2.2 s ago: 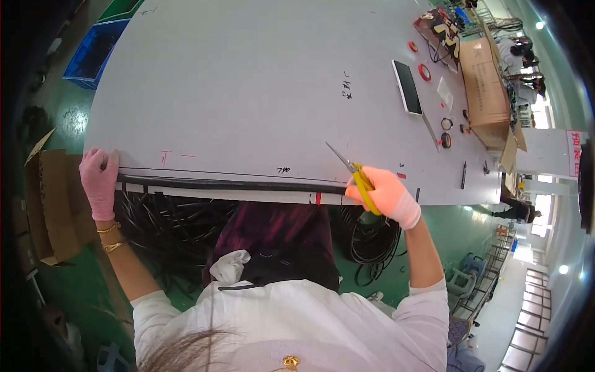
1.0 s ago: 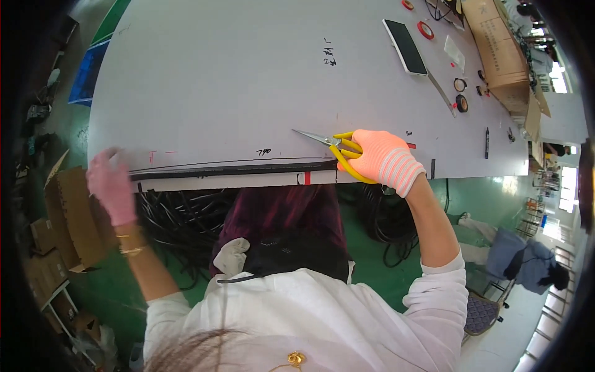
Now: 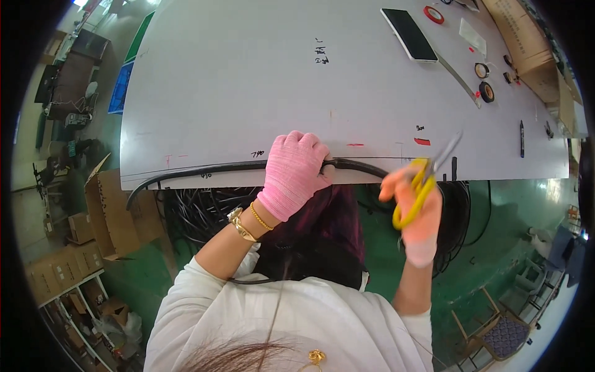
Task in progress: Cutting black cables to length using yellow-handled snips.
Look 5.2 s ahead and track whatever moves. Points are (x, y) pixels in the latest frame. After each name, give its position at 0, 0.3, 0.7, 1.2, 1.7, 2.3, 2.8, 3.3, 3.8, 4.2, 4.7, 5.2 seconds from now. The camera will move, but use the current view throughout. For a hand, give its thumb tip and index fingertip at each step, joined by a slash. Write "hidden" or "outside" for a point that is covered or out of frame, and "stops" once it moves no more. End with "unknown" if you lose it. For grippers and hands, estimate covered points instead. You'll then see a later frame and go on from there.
yellow-handled snips: (421, 180) (373, 252) (346, 244) (341, 246) (340, 252) (381, 264) (314, 243) (287, 203) (279, 184) (268, 176) (262, 169) (255, 157)
long black cable: (237, 166) (246, 167) (332, 197) (332, 201) (351, 205) (365, 213) (278, 215) (212, 208) (217, 163) (181, 158) (188, 164) (183, 162)
left hand: (322, 165)/(321, 156) (325, 175)/(323, 167) (334, 204)/(331, 200) (332, 208)/(329, 204) (333, 210)/(358, 199) (320, 211)/(349, 209) (248, 243)/(257, 211) (213, 212)/(211, 211) (128, 163)/(131, 156) (137, 161)/(140, 151) (163, 153)/(160, 163) (153, 153)/(152, 167)
right hand: (394, 180)/(394, 181) (349, 257)/(351, 253) (321, 263)/(328, 242) (335, 234)/(325, 241) (320, 255)/(325, 254) (353, 259)/(361, 252) (312, 251)/(333, 250) (283, 211)/(285, 192) (290, 191)/(289, 180) (267, 182)/(261, 171) (268, 165)/(255, 163) (257, 166)/(247, 154)

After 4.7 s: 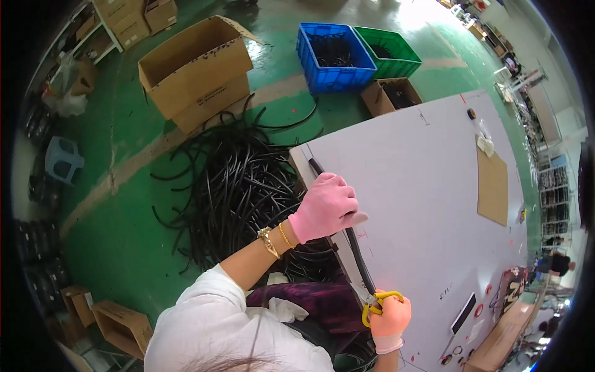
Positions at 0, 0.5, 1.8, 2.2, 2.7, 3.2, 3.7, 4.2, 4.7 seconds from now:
yellow-handled snips: (376, 307) (379, 296) (378, 292) (370, 295) (397, 340) (406, 336) (391, 332) (390, 328) (393, 323)
long black cable: (352, 240) (346, 227) (349, 226) (342, 242) (357, 276) (364, 279) (356, 280) (350, 275) (365, 279)
left hand: (360, 214)/(348, 212) (352, 194)/(332, 191) (354, 190)/(333, 188) (332, 184)/(318, 183) (325, 169)/(312, 168) (322, 159)/(307, 158) (320, 159)/(305, 157) (342, 201)/(347, 199) (380, 333)/(387, 326)
right hand: (378, 307)/(379, 303) (370, 297)/(379, 289) (375, 295)/(381, 289) (367, 296)/(374, 296) (387, 342)/(385, 339) (397, 340)/(396, 342) (385, 337)/(390, 340) (385, 336)/(391, 338) (391, 331)/(391, 334)

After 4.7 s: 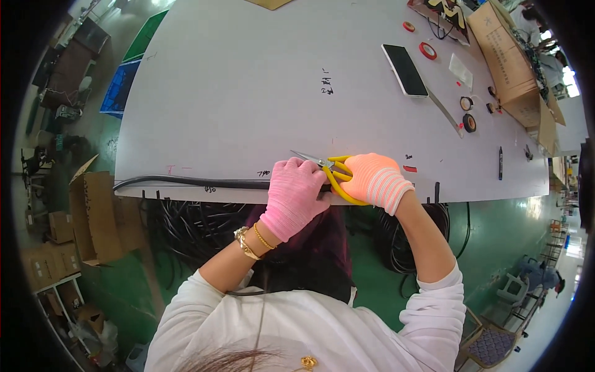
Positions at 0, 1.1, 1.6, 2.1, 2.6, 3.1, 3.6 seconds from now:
yellow-handled snips: (331, 170) (347, 260) (337, 260) (333, 260) (333, 262) (387, 253) (364, 237)
long black cable: (228, 183) (293, 213) (320, 217) (322, 216) (346, 216) (344, 244) (335, 228)
left hand: (327, 194)/(319, 182) (332, 214)/(329, 207) (327, 225)/(324, 219) (328, 225)/(325, 220) (325, 224)/(342, 212) (325, 244)/(350, 243) (207, 211)/(206, 183)
right hand: (334, 179)/(352, 178) (333, 266)/(334, 259) (318, 276)/(323, 262) (322, 263)/(316, 261) (316, 270)/(317, 273) (366, 245)/(376, 230) (355, 244)/(368, 242)

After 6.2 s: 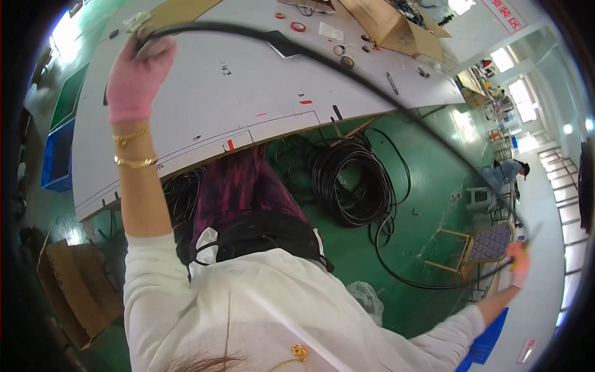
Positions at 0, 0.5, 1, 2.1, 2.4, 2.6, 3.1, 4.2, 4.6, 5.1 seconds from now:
yellow-handled snips: (524, 246) (442, 159) (229, 158) (165, 171) (166, 168) (165, 167) (162, 174) (257, 120) (259, 122) (254, 136)
long black cable: (330, 62) (207, 135) (149, 157) (125, 188) (127, 186) (127, 185) (127, 190) (175, 166) (176, 165) (178, 174)
left hand: (137, 38)/(133, 45) (98, 116)/(110, 133) (127, 145)/(142, 154) (107, 177)/(106, 193) (107, 177)/(106, 193) (107, 177)/(106, 192) (108, 181)/(105, 195) (95, 198)/(90, 211) stops
right hand: (519, 244)/(515, 242) (427, 153)/(428, 149) (213, 175)/(208, 165) (168, 172)/(158, 170) (169, 171)/(164, 164) (169, 169)/(164, 163) (165, 174)/(159, 170) (257, 131)/(261, 126) (254, 133)/(262, 133) (261, 138)/(266, 131)

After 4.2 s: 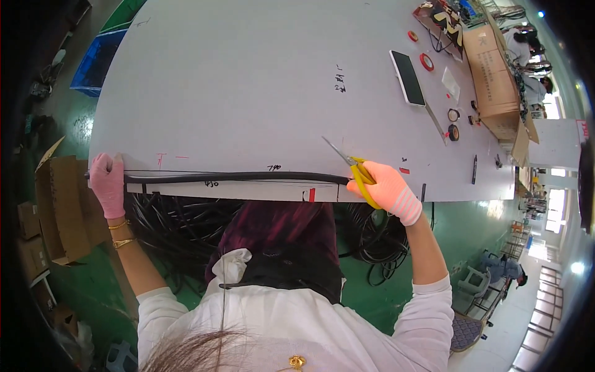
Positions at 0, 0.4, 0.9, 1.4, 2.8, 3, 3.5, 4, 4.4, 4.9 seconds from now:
yellow-handled snips: (355, 168) (358, 174) (340, 175) (336, 173) (327, 260) (326, 252) (326, 247) (324, 251) (327, 255) (368, 240)
long black cable: (234, 177) (236, 176) (233, 184) (226, 178) (323, 205) (323, 211) (328, 213) (346, 214) (360, 213) (324, 226)
left hand: (116, 154)/(107, 170) (115, 155)/(104, 171) (115, 156)/(106, 171) (284, 189)/(284, 169) (327, 213)/(326, 208) (327, 217)/(326, 213) (330, 219)/(326, 213) (330, 222)/(353, 216) (327, 226)/(349, 223) (217, 246)/(235, 214)
right hand: (350, 184)/(355, 174) (347, 185)/(352, 187) (347, 186)/(354, 176) (344, 184)/(357, 176) (303, 272)/(313, 254) (301, 267)/(312, 242) (308, 248)/(308, 244) (302, 253)/(312, 255) (309, 262)/(315, 260) (344, 240)/(356, 234)

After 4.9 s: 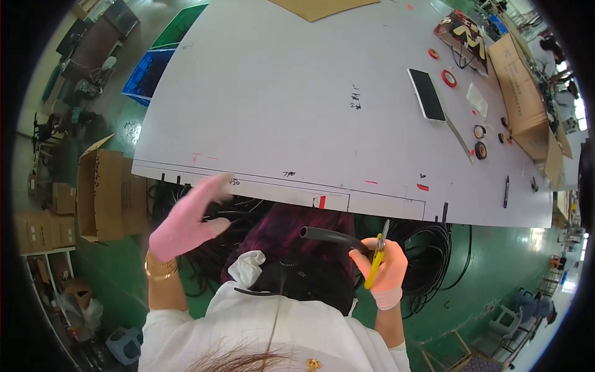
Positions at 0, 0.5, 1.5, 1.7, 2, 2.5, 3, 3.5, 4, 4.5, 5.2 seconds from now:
yellow-handled snips: (378, 255) (329, 242) (319, 192) (321, 189) (324, 189) (324, 188) (305, 197) (375, 194) (362, 187) (356, 185) (351, 184)
long black cable: (335, 236) (224, 193) (210, 162) (212, 161) (213, 162) (212, 160) (207, 170) (245, 185) (254, 186) (258, 186) (259, 181)
left hand: (225, 232)/(247, 208) (159, 159)/(174, 184) (176, 144)/(170, 158) (176, 143)/(173, 156) (176, 145)/(173, 157) (176, 143)/(172, 156) (173, 150)/(168, 158) (165, 151)/(155, 161) (160, 152)/(150, 163) (157, 152)/(155, 156) (344, 202)/(339, 190)
right hand: (354, 253)/(365, 247) (317, 245)/(324, 238) (314, 199)/(316, 189) (315, 196)/(315, 188) (317, 195)/(316, 189) (318, 193)/(317, 187) (300, 204)/(302, 190) (369, 214)/(373, 215) (355, 201)/(379, 199) (352, 199)/(377, 195) (355, 191)/(370, 194)

